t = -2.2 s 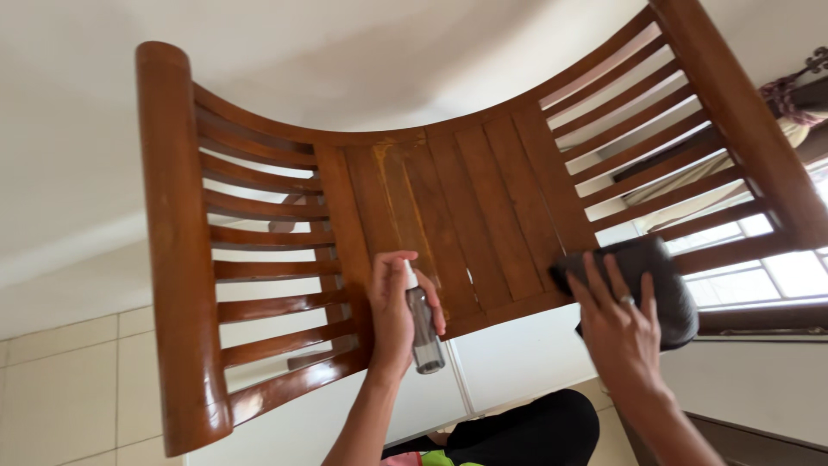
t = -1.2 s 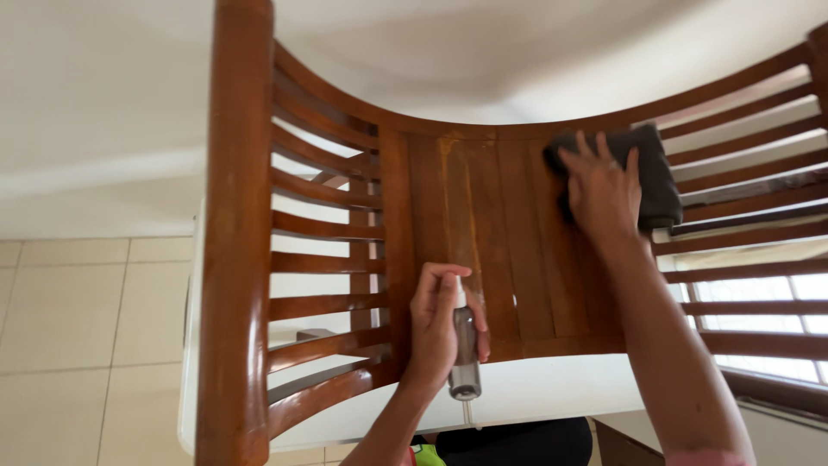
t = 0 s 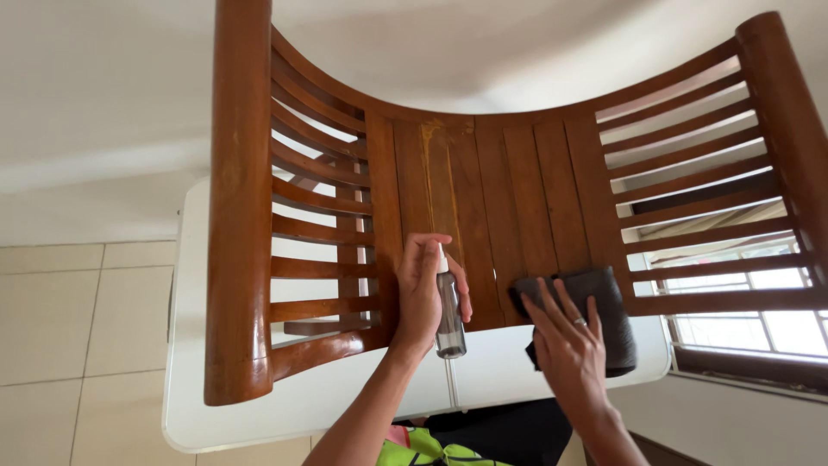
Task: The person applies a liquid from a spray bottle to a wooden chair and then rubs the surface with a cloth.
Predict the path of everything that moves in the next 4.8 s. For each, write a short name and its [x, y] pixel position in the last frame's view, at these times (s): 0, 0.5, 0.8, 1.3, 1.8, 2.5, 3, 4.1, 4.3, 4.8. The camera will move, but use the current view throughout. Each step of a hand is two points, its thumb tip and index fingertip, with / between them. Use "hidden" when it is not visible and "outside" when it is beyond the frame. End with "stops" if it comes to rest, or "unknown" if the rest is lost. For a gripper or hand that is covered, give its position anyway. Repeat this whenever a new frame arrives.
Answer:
small clear spray bottle: [448, 307] [444, 305] [442, 305] [443, 305] [437, 306] [387, 315] [385, 313] [385, 311] [385, 312] [379, 315]
dark grey cloth: [580, 320] [545, 292] [537, 189] [495, 144] [521, 259] [496, 326] [485, 265] [442, 153] [449, 191] [477, 302]
left hand: [431, 242]/[451, 244] [428, 243]/[448, 245] [425, 244]/[445, 244] [429, 242]/[448, 243] [413, 241]/[438, 242] [358, 247]/[386, 241] [349, 248]/[377, 243] [348, 247]/[377, 242] [347, 249]/[377, 244] [339, 252]/[369, 243]
right hand: [542, 321]/[527, 296] [517, 297]/[501, 267] [507, 191]/[490, 163] [471, 156]/[448, 129] [495, 278]/[470, 248] [473, 347]/[446, 321] [461, 276]/[438, 243] [423, 165]/[393, 135] [432, 209]/[400, 177] [444, 325]/[422, 310]

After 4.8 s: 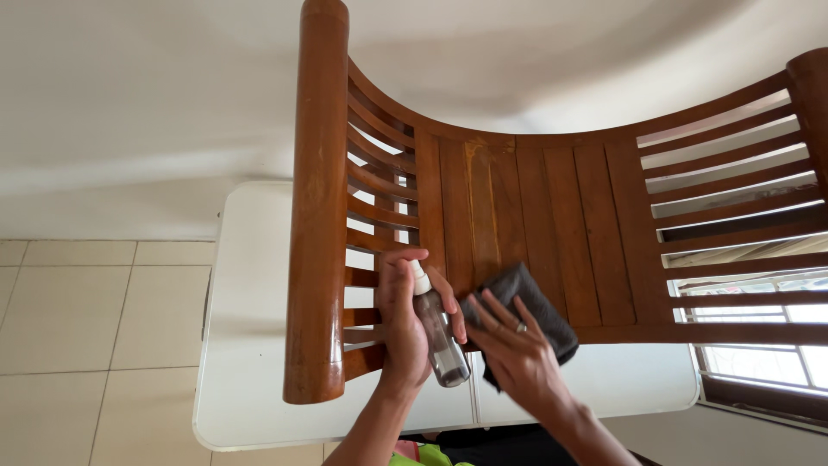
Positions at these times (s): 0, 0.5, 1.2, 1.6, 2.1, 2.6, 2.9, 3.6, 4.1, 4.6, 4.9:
small clear spray bottle: [436, 328] [432, 334] [437, 331] [437, 332] [445, 330] [453, 331] [461, 332] [508, 330] [508, 328] [506, 331] [511, 336]
dark grey cloth: [520, 320] [496, 307] [468, 168] [501, 317] [506, 219] [513, 168] [544, 249] [584, 291] [543, 166] [576, 197] [605, 295]
left hand: [400, 264]/[427, 257] [390, 268]/[423, 259] [392, 266]/[425, 259] [392, 267]/[426, 260] [406, 264]/[436, 258] [429, 263]/[453, 261] [440, 263]/[463, 262] [492, 269]/[506, 270] [498, 271]/[512, 271] [499, 271]/[513, 272] [505, 274]/[517, 275]
right hand: [486, 340]/[465, 324] [457, 332]/[445, 317] [450, 181]/[421, 150] [469, 357]/[457, 344] [483, 242]/[457, 220] [484, 168]/[474, 140] [511, 267]/[495, 232] [548, 310]/[528, 282] [510, 173]/[500, 139] [540, 204]/[537, 166] [570, 318]/[551, 280]

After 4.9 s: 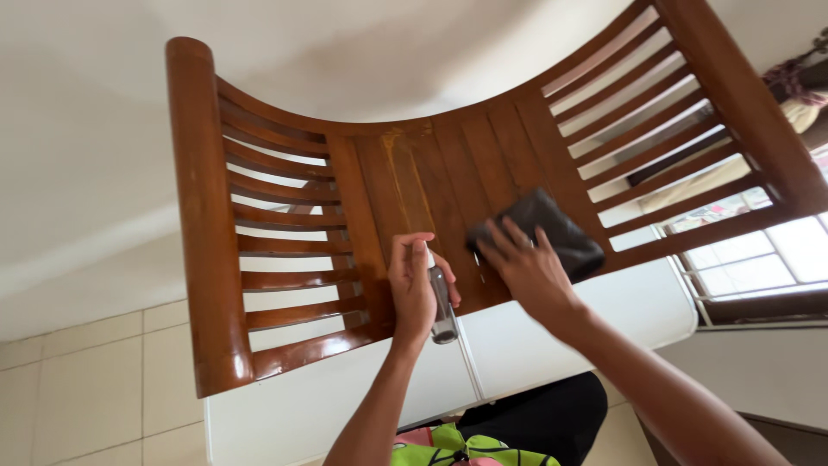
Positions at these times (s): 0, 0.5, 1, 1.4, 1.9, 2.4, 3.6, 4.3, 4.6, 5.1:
small clear spray bottle: [440, 298] [440, 305] [442, 309] [444, 308] [432, 300] [410, 284] [414, 281] [408, 289] stops
dark grey cloth: [538, 239] [577, 290] [569, 284] [569, 283] [569, 281] [525, 274] [470, 170] [490, 268] [450, 195] [429, 132]
left hand: [418, 242]/[434, 240] [424, 249]/[443, 248] [433, 255]/[455, 261] [432, 255]/[455, 256] [416, 244]/[446, 246] [364, 239]/[398, 230] [373, 236]/[403, 230] [362, 246]/[394, 235] stops
right hand: [512, 270]/[486, 239] [555, 324]/[519, 287] [543, 310]/[514, 277] [542, 312]/[515, 277] [539, 308]/[516, 279] [509, 312]/[484, 289] [452, 200]/[424, 176] [466, 309]/[438, 290] [435, 222]/[403, 204] [411, 155]/[382, 132]

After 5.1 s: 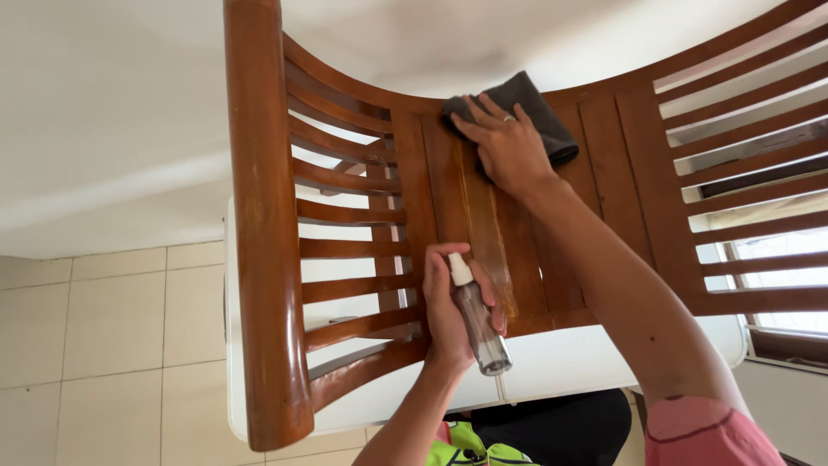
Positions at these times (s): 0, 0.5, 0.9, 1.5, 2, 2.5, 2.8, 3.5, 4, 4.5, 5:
small clear spray bottle: [477, 317] [475, 323] [422, 349] [416, 346] [416, 354] [422, 354] [425, 354] [457, 339] [491, 335] [578, 322] [590, 321]
dark grey cloth: [514, 123] [555, 261] [530, 311] [463, 119] [468, 197] [505, 314] [582, 319] [559, 327] [723, 327] outside [725, 324]
left hand: [431, 255]/[469, 252] [426, 263]/[464, 257] [356, 287]/[406, 271] [352, 286]/[402, 274] [353, 292]/[403, 282] [351, 296]/[403, 280] [357, 297]/[406, 282] [408, 278]/[447, 266] [463, 273]/[488, 268] [570, 257]/[594, 265] [589, 261]/[606, 270]
right hand: [486, 146]/[457, 115] [523, 295]/[496, 273] [508, 351]/[475, 341] [445, 132]/[409, 107] [452, 235]/[410, 209] [472, 371]/[446, 355] [554, 367]/[526, 331] [532, 349]/[524, 324] [661, 345]/[657, 314] [787, 315]/[773, 304] [676, 322]/[666, 302]

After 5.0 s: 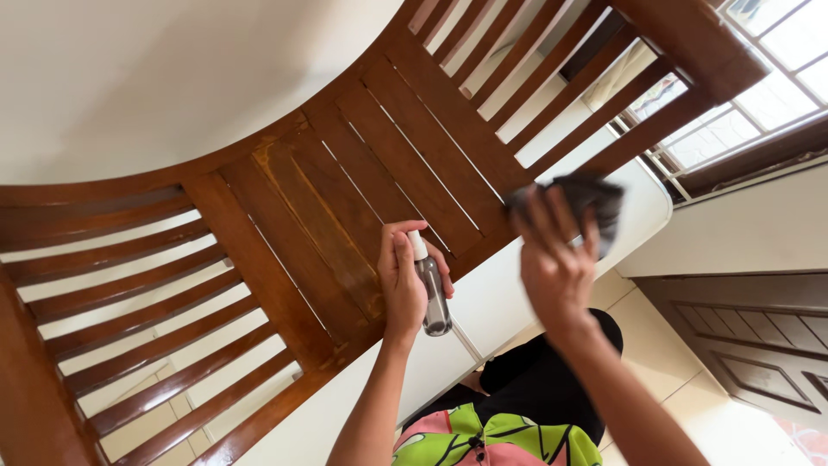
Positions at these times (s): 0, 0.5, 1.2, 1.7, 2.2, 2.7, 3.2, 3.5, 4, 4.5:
dark grey cloth: [569, 215] [555, 220] [676, 147] [527, 235] [587, 176] [570, 197] [615, 128] [589, 152] [529, 174] [577, 122]
right hand: [533, 234]/[514, 221] [529, 251]/[516, 224] [625, 139]/[614, 108] [479, 243]/[487, 216] [562, 212]/[537, 182] [532, 205]/[511, 187] [558, 151]/[544, 122] [531, 160]/[518, 127] [486, 190]/[460, 161] [498, 136]/[484, 104]

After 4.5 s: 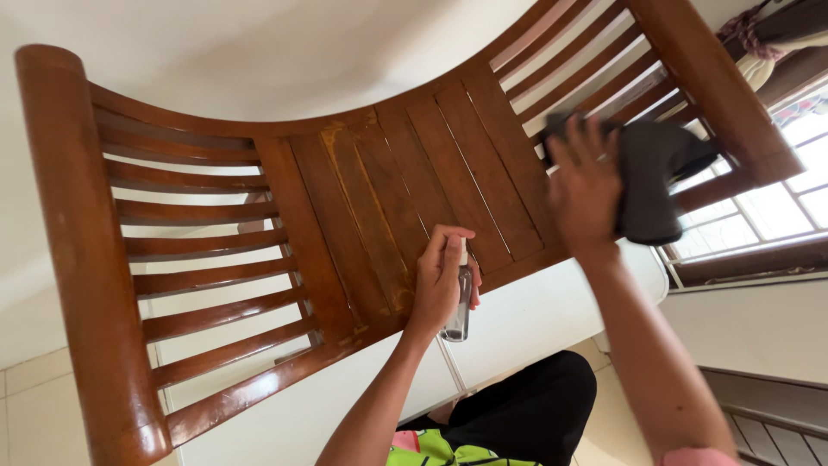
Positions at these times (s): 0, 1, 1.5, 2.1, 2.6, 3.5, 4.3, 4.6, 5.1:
small clear spray bottle: [459, 295] [450, 298] [432, 291] [388, 299] [394, 304] [413, 312] [415, 373] [423, 369] [413, 364]
dark grey cloth: [634, 175] [500, 209] [492, 209] [478, 222] [477, 232] [479, 255] [441, 260] [437, 238] [434, 223]
left hand: [455, 237]/[475, 241] [438, 241]/[451, 237] [406, 239]/[425, 234] [350, 243]/[379, 236] [362, 246]/[390, 243] [417, 247]/[426, 249] [439, 312]/[441, 305] [445, 321]/[442, 311] [435, 313]/[427, 306]
right hand: [556, 172]/[553, 141] [555, 180]/[571, 162] [496, 219]/[505, 176] [458, 260]/[463, 216] [509, 233]/[532, 183] [519, 268]/[547, 223] [453, 271]/[443, 228] [437, 243]/[432, 202] [413, 234]/[409, 190]

